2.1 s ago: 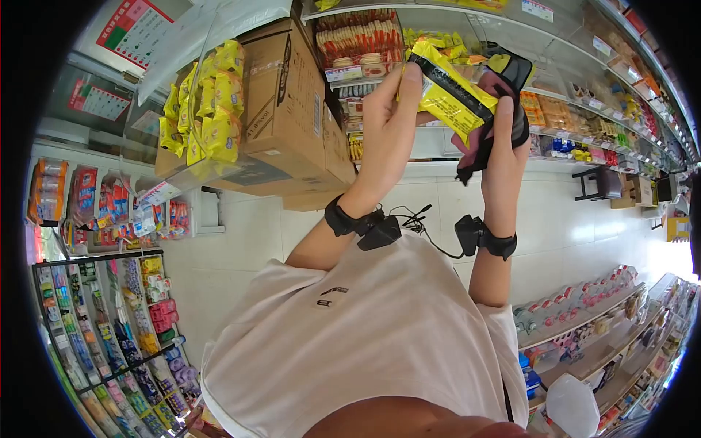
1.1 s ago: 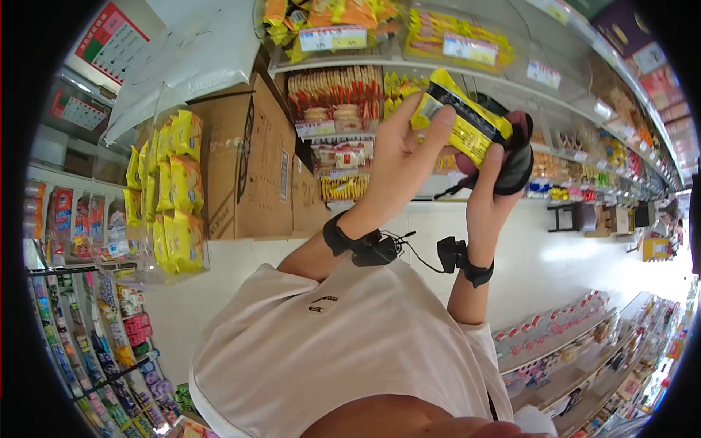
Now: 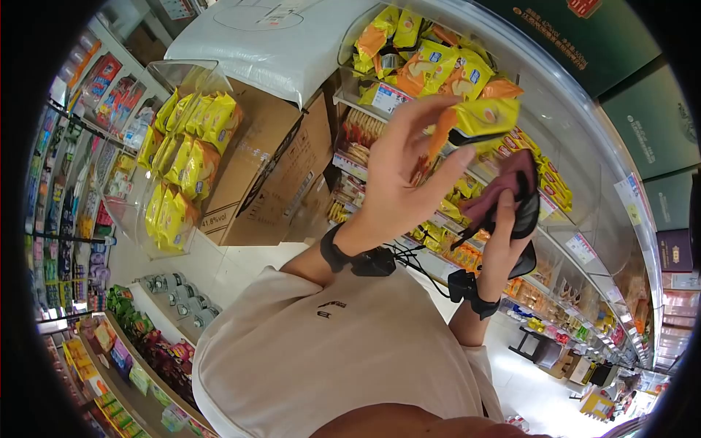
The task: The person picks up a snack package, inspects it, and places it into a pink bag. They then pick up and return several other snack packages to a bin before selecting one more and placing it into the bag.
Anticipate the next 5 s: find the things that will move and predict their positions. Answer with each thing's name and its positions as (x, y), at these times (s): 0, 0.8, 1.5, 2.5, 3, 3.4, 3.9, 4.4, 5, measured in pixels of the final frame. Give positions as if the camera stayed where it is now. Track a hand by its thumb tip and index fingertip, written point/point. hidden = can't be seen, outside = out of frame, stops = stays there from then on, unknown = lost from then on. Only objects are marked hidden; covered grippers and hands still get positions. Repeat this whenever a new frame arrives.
pink cloth with black trim: (508, 195) (502, 195) (478, 194) (462, 209) (461, 281) (434, 364) (348, 392) (176, 325) (248, 284)
yellow and orange snack packet: (473, 124) (400, 54) (386, 55) (386, 55) (386, 55) hidden hidden hidden hidden
left hand: (470, 157)/(457, 102) (389, 73)/(384, 44) (422, 114)/(414, 79) (462, 90)/(478, 69) (478, 228)/(487, 201) (434, 358)/(451, 348) (344, 396)/(354, 382) (155, 314)/(149, 303) (137, 189)/(142, 176)
right hand: (503, 196)/(504, 182) (498, 196)/(505, 169) (472, 191)/(478, 171) (447, 201)/(471, 183) (477, 278)/(488, 264) (466, 372)/(469, 352) (373, 390)/(386, 366) (197, 348)/(200, 299) (240, 301)/(267, 255)

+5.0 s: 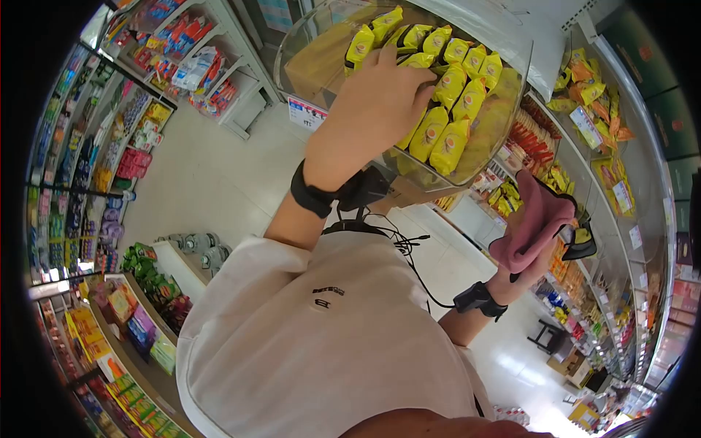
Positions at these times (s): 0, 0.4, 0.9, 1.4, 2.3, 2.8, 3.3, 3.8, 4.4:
pink cloth with black trim: (531, 224) (530, 216) (524, 217) (535, 207) (578, 316) (595, 311) (581, 311) (609, 283) (577, 310)
yellow and orange snack packet: (414, 64) (417, 74) (411, 72) (462, 47) (587, 297) (600, 295) (592, 281) (595, 285) (590, 288)
left hand: (431, 89)/(424, 78) (421, 92)/(410, 74) (415, 101)/(407, 88) (436, 49)/(422, 3) (600, 288)/(603, 274) (592, 293)/(600, 281) (592, 260)/(592, 259) (600, 285)/(603, 279) (604, 280)/(608, 268)
right hand: (558, 233)/(546, 202) (521, 228)/(546, 208) (510, 228)/(535, 208) (553, 221)/(554, 210) (602, 308)/(604, 292) (606, 305)/(609, 299) (603, 306)/(606, 289) (594, 296)/(603, 281) (597, 303)/(597, 281)

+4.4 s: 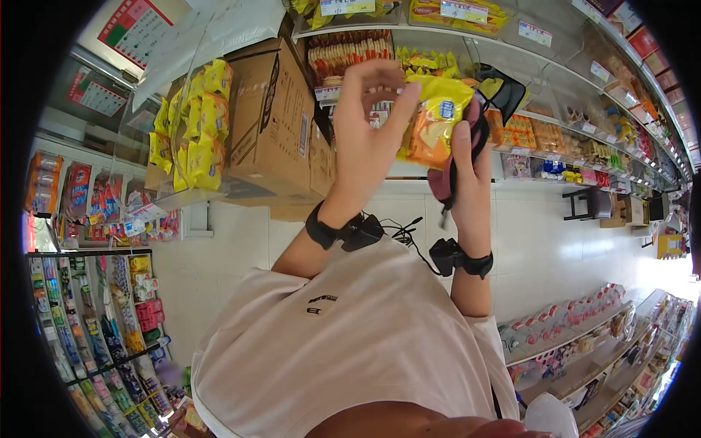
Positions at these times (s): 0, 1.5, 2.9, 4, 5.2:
pink cloth with black trim: (458, 159) (504, 150) (434, 25) (442, 17) (436, 22)
yellow and orange snack packet: (436, 120) (486, 124) outside outside outside
left hand: (420, 92)/(412, 77) (475, 100)/(479, 96) outside outside outside
right hand: (467, 126)/(458, 103) (510, 113)/(501, 98) (410, 25)/(415, 15) (433, 15)/(436, 13) (427, 20)/(426, 19)

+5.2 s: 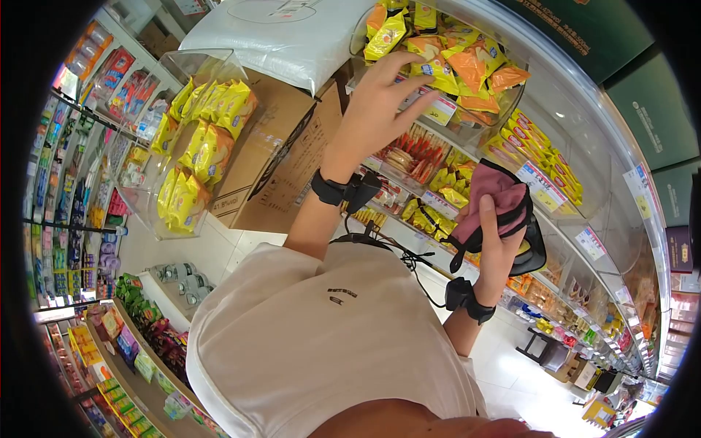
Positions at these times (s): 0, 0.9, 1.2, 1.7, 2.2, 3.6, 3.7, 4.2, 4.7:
pink cloth with black trim: (492, 206) (446, 225) (444, 266) (385, 340) (273, 290) (220, 251) (191, 273) (273, 373) (401, 412)
yellow and orange snack packet: (433, 64) (408, 50) (403, 65) hidden hidden hidden hidden hidden hidden
yellow and orange snack packet: (168, 193) (168, 193) (168, 193) (168, 193) (168, 193) (89, 208) (101, 235) (253, 368) (377, 395)
left hand: (431, 100)/(429, 79) (436, 106)/(429, 68) (439, 136)/(431, 86) (260, 405)/(264, 420) (118, 403)/(119, 410) (87, 215)/(80, 181) (100, 244)/(90, 206) (219, 366)/(219, 361) (379, 400)/(388, 394)
right hand: (485, 199)/(488, 190) (442, 214)/(453, 209) (440, 262)/(464, 246) (386, 337)/(400, 321) (268, 296)/(293, 277) (219, 266)/(234, 255) (186, 285)/(197, 267) (269, 392)/(283, 371) (378, 416)/(406, 404)

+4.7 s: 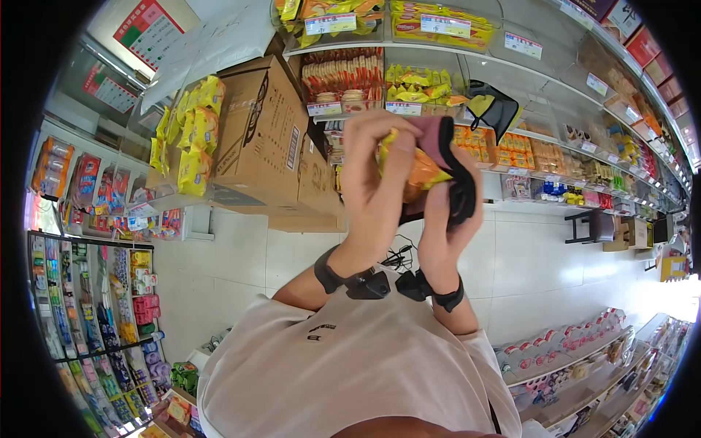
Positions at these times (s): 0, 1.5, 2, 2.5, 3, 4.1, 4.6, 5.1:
pink cloth with black trim: (447, 164) (456, 49) (484, 56) (470, 44) (472, 39) (458, 59) (470, 30) (421, 42)
yellow and orange snack packet: (412, 164) (428, 39) (447, 42) (435, 32) (435, 29) (439, 30) (407, 19) outside
left hand: (407, 142)/(409, 130) (437, 15)/outside (429, 14)/(446, 21) (423, 4)/(437, 13) (415, 3)/(430, 9) (432, 9)/(430, 1) (416, 21)/(404, 4) (320, 7)/outside
right hand: (430, 184)/(444, 153) (452, 34)/(448, 40) (483, 39)/(483, 40) (465, 32)/(460, 29) (465, 32)/(469, 28) (468, 38)/(461, 37) (479, 21)/(485, 19) (431, 19)/(426, 21)

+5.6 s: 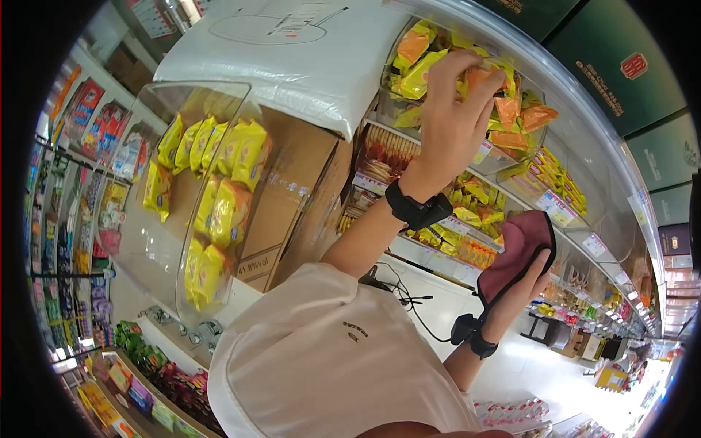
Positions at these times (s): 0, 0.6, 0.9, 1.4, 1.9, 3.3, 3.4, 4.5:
pink cloth with black trim: (517, 254) (505, 313) (477, 382) (398, 395) (305, 353) (445, 429) (463, 417) (539, 275)
yellow and orange snack packet: (158, 188) (158, 188) (158, 188) (158, 188) (154, 172) (432, 396) (446, 388) (511, 233)
left hand: (487, 99)/(499, 78) (499, 87)/(483, 53) (500, 279)/(501, 262) (172, 410)/(159, 422) (142, 216)/(148, 205) outside/(438, 420) outside/(454, 412) (495, 227)/(502, 214)
right hand: (549, 252)/(538, 237) (535, 317)/(528, 297) (508, 389)/(508, 351) (411, 398)/(423, 369) (309, 352)/(325, 321) (445, 424)/(454, 419) (459, 415)/(471, 410) (531, 262)/(544, 257)

